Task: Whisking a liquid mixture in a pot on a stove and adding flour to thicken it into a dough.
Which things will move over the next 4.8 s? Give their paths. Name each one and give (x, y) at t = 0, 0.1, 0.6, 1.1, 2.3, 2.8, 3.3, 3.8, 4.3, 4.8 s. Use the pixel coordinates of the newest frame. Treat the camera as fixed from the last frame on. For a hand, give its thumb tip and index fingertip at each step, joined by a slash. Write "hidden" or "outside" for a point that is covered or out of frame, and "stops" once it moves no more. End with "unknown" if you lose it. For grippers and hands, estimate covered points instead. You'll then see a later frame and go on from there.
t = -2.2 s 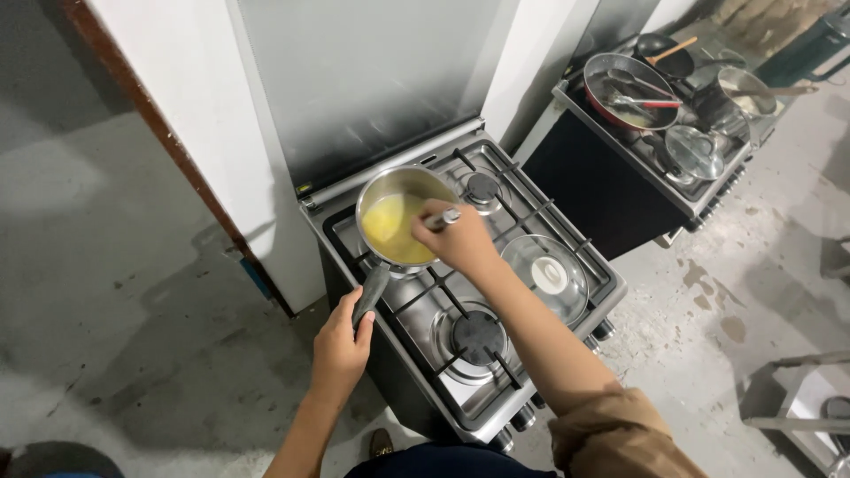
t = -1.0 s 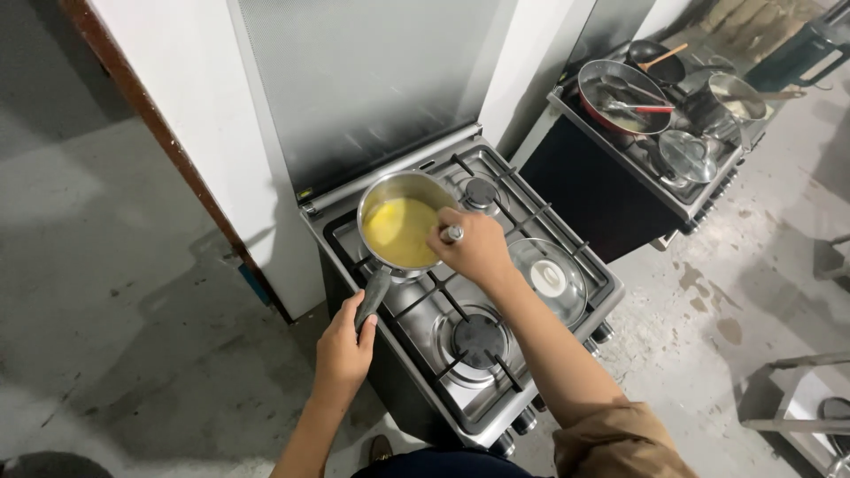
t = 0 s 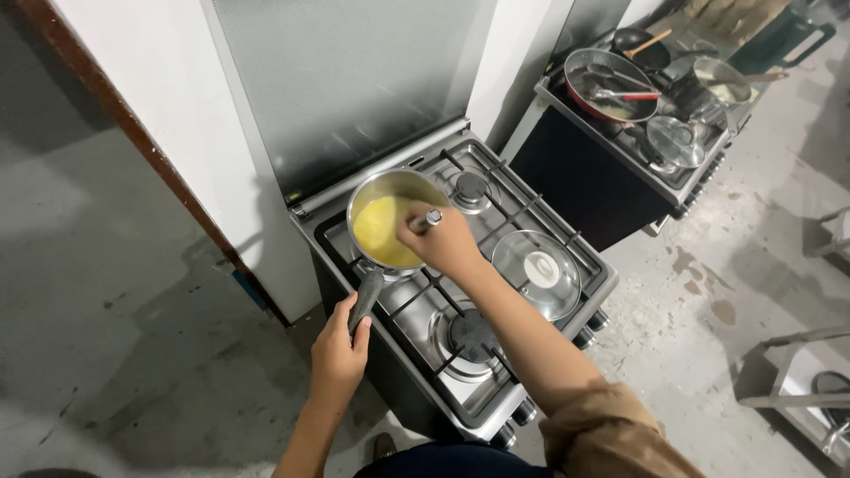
metal balloon whisk: (417, 224) (415, 217) (415, 220) (439, 209) (422, 212) (422, 210) (429, 211) (433, 207) (422, 200) (452, 192)
right hand: (400, 227)/(410, 228) (402, 215)/(411, 214) (402, 217)/(415, 217) (430, 202)/(442, 206) (409, 209)/(413, 205) (410, 208)/(417, 205) (416, 209)/(433, 215) (418, 200)/(429, 202) (404, 198)/(418, 201) (439, 185)/(447, 188)

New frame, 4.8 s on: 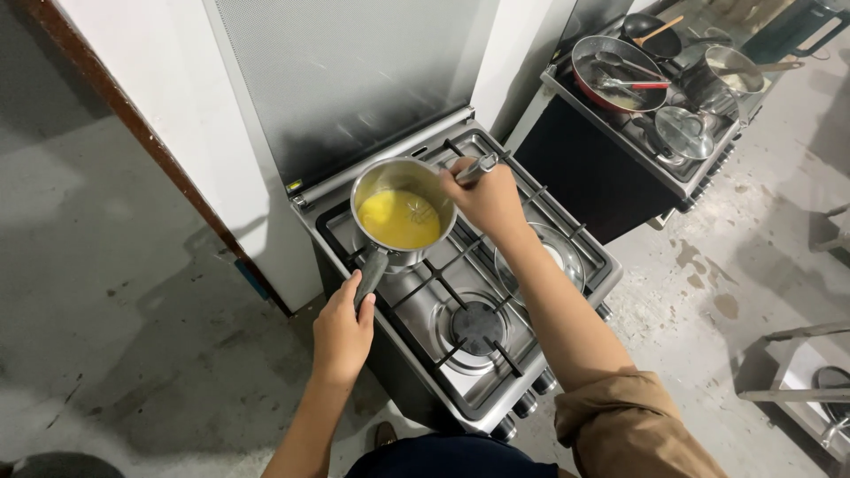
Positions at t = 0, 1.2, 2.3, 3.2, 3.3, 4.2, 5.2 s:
steel saucepan with grey handle: (402, 207) (398, 207) (401, 209) (399, 208) (398, 207) (402, 209) (379, 207)
metal balloon whisk: (456, 183) (433, 196) (429, 224) (431, 204) (425, 206) (417, 202) (417, 225)
left hand: (370, 294)/(358, 271) (372, 292)/(358, 270) (371, 298)/(358, 275) (371, 296)/(358, 273) (372, 298)/(359, 275) (376, 296)/(363, 273) (338, 283)/(326, 266)
right hand: (442, 175)/(451, 179) (423, 194)/(429, 192) (418, 222)/(421, 215) (414, 208)/(427, 208) (410, 208)/(420, 209) (403, 204)/(410, 198) (410, 229)/(420, 218)

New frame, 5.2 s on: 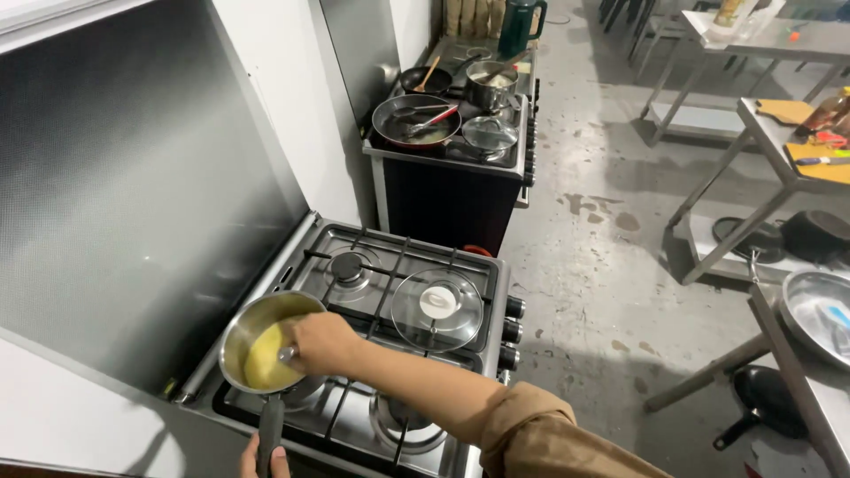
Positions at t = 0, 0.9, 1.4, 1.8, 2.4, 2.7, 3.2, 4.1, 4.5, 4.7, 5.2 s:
metal balloon whisk: (288, 352) (307, 368) hidden hidden hidden (306, 364) (306, 364) (302, 308) (290, 315) (285, 322) (278, 329)
left hand: (274, 439)/(254, 430) (309, 402)/(298, 377) unknown
right hand: (283, 361)/(289, 343) (332, 379)/(302, 355) (483, 390)/(478, 370) (646, 443)/(634, 421) (795, 412)/(794, 388) (711, 374)/(704, 353) (507, 356)/(496, 343) (300, 312)/(301, 308) (286, 318)/(286, 312) (282, 332)/(282, 326) (273, 341)/(275, 334)

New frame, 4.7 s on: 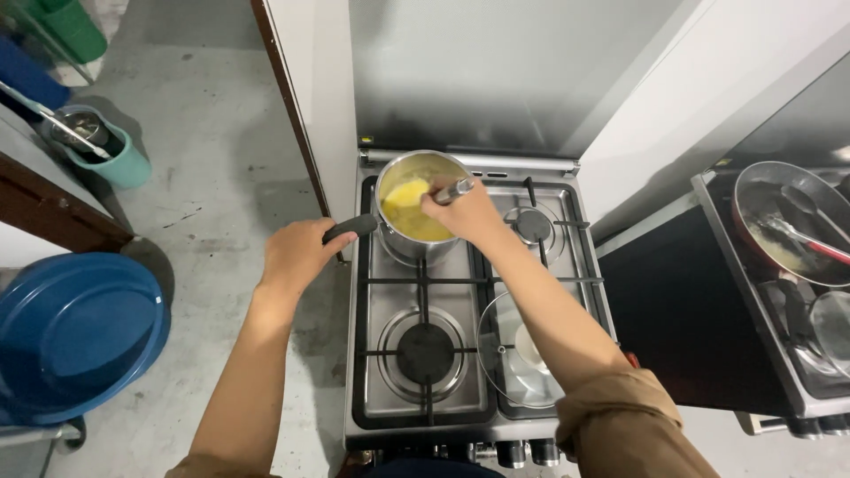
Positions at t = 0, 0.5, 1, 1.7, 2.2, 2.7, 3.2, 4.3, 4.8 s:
metal balloon whisk: (438, 198) (428, 195) (421, 204) (426, 196) (433, 191) (432, 196) (434, 200) (442, 200) (452, 210)
left hand: (354, 235)/(330, 243) (347, 248)/(326, 251) (339, 260)/(327, 258) (343, 258)/(328, 253) (345, 254)/(330, 247) (344, 253)/(330, 244) (345, 251)/(326, 253) (356, 238)/(337, 238) (362, 238)/(341, 240)
right hand: (425, 199)/(432, 197) (413, 195)/(422, 194) (401, 204)/(410, 202) (405, 193)/(418, 192) (417, 192)/(430, 191) (410, 198)/(423, 197) (413, 205)/(425, 207) (427, 195)/(438, 195) (433, 203)/(448, 208)

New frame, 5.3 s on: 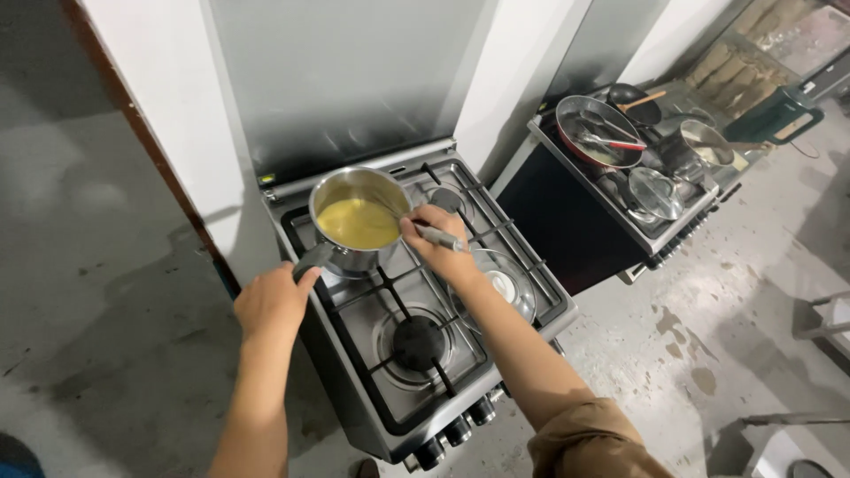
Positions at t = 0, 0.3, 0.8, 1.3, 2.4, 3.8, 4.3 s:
metal balloon whisk: (414, 227) (442, 253) (574, 353) outside (680, 428) (701, 471) outside
left hand: (317, 270)/(291, 280) (343, 275)/(336, 266) (575, 444)/(565, 431) outside (498, 394)/(510, 393) (500, 430)/(504, 434) (498, 383)/(490, 384)
right hand: (403, 223)/(409, 223) (426, 248)/(431, 242) (567, 405)/(570, 387) outside outside/(640, 470) outside outside

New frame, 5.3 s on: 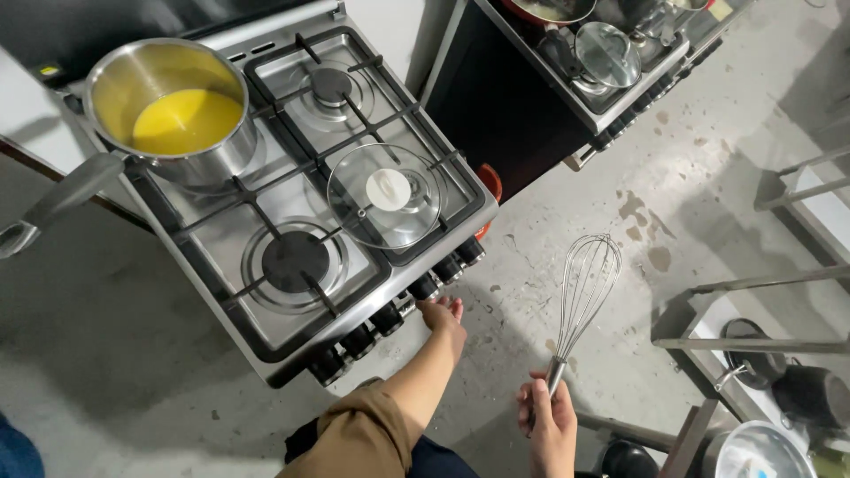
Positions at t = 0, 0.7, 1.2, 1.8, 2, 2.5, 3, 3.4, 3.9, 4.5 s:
metal balloon whisk: (572, 325) (650, 436) outside outside outside outside outside outside outside outside
left hand: (419, 300)/(442, 296) (504, 351)/(522, 368) outside outside outside outside outside outside outside outside
right hand: (542, 382)/(533, 374) outside outside outside outside outside outside outside outside outside

